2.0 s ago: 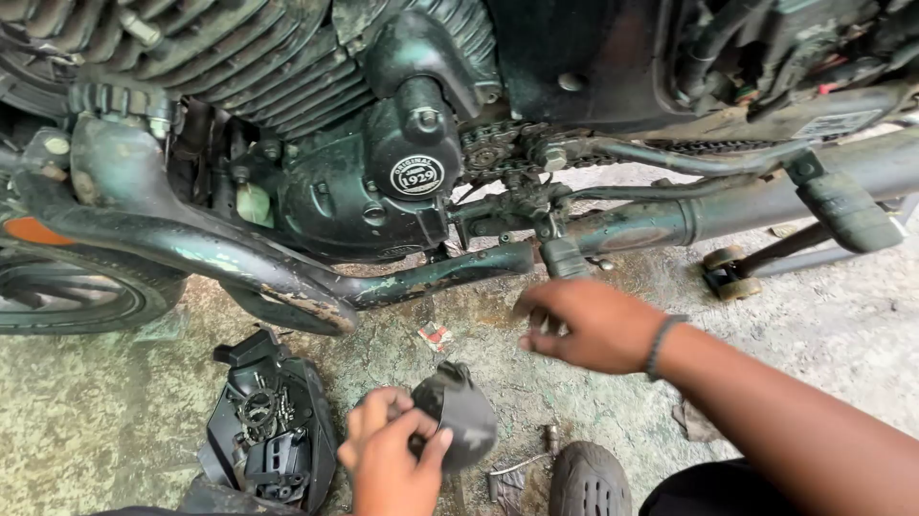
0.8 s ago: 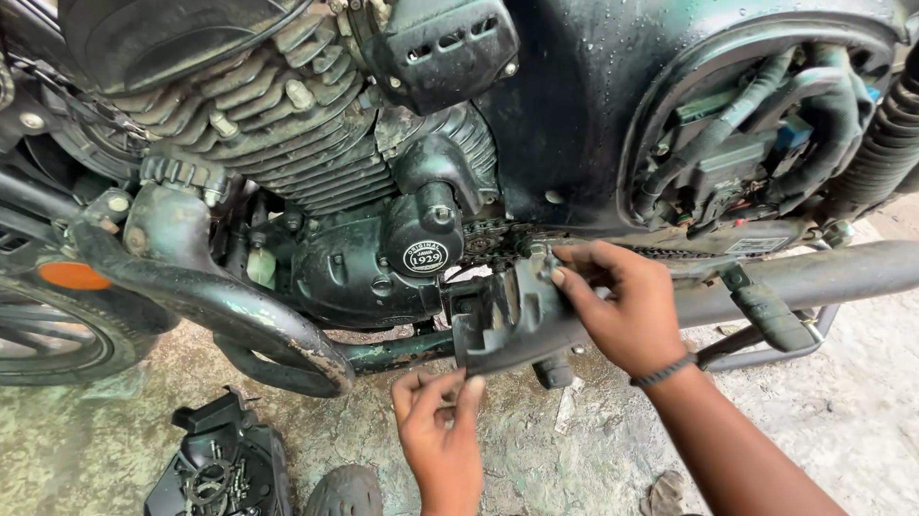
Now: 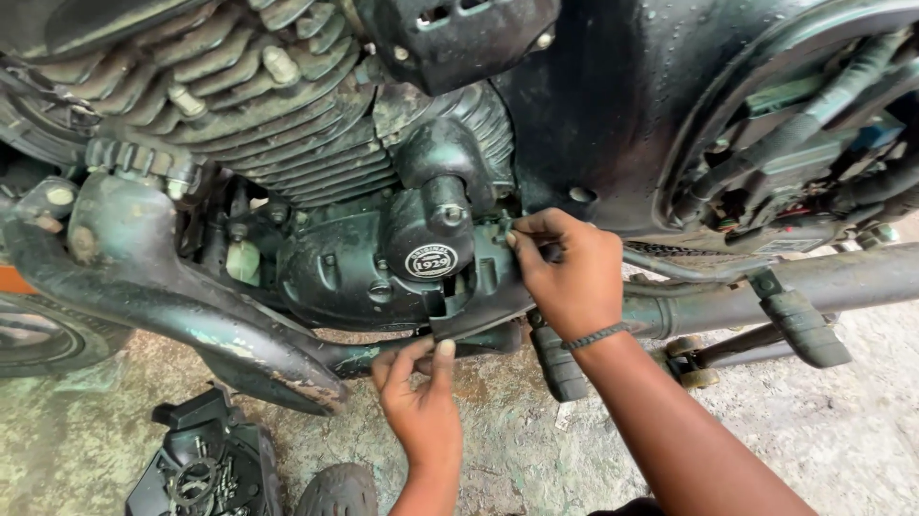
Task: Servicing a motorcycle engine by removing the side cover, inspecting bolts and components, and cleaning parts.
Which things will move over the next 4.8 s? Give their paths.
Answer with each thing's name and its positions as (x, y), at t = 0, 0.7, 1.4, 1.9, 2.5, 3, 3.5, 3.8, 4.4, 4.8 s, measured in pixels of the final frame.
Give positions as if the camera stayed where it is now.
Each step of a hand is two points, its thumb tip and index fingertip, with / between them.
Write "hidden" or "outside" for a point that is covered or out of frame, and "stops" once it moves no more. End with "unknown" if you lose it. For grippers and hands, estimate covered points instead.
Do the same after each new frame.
black sprocket side cover: (488, 287) (508, 278) (511, 262) (513, 258) (511, 259) (505, 252) (525, 250) stops
left hand: (450, 349)/(439, 344) (457, 329)/(439, 316) (450, 310)/(450, 303) (449, 307)/(455, 307) (456, 299)/(455, 300) (602, 330)/(562, 310) (420, 271)/(504, 165) (427, 278)/(485, 185) (427, 300)/(498, 173) (434, 301)/(495, 177)
right hand: (514, 232)/(520, 223) (558, 274)/(582, 258) (550, 278)/(584, 257) (550, 266)/(586, 250) (554, 255)/(587, 244) (535, 270)/(585, 246) (499, 298)/(598, 220) (511, 278)/(609, 225) (522, 281)/(597, 234) (525, 289)/(597, 231)

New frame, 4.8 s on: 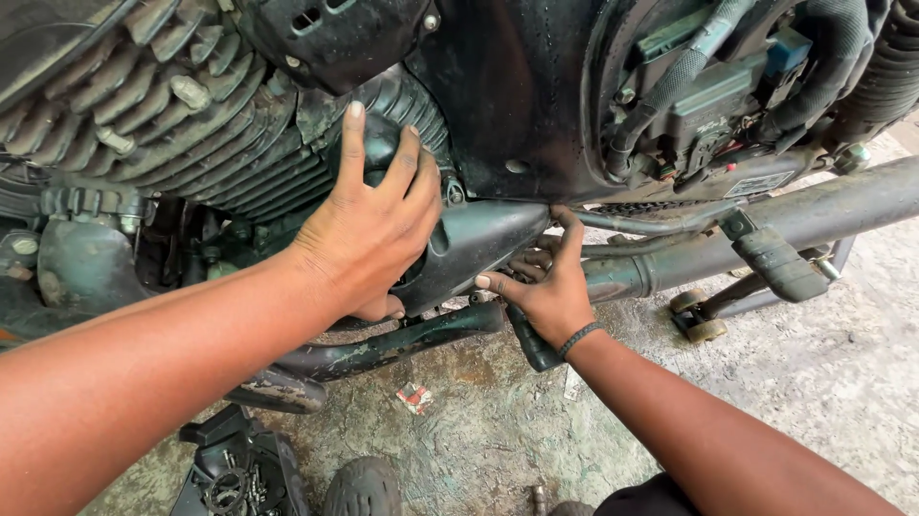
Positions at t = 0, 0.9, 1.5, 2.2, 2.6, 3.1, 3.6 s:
left hand: (385, 303)/(419, 173) (383, 303)/(417, 191) (388, 298)/(418, 186) (393, 300)/(428, 186) (390, 297)/(432, 184) (381, 281)/(414, 169) (396, 290)/(432, 183)
right hand: (480, 278)/(549, 209) (478, 271)/(550, 209) (468, 246)/(548, 207) (457, 204)/(563, 208) (462, 199)/(568, 205) (438, 281)/(555, 197) (444, 283)/(563, 207)

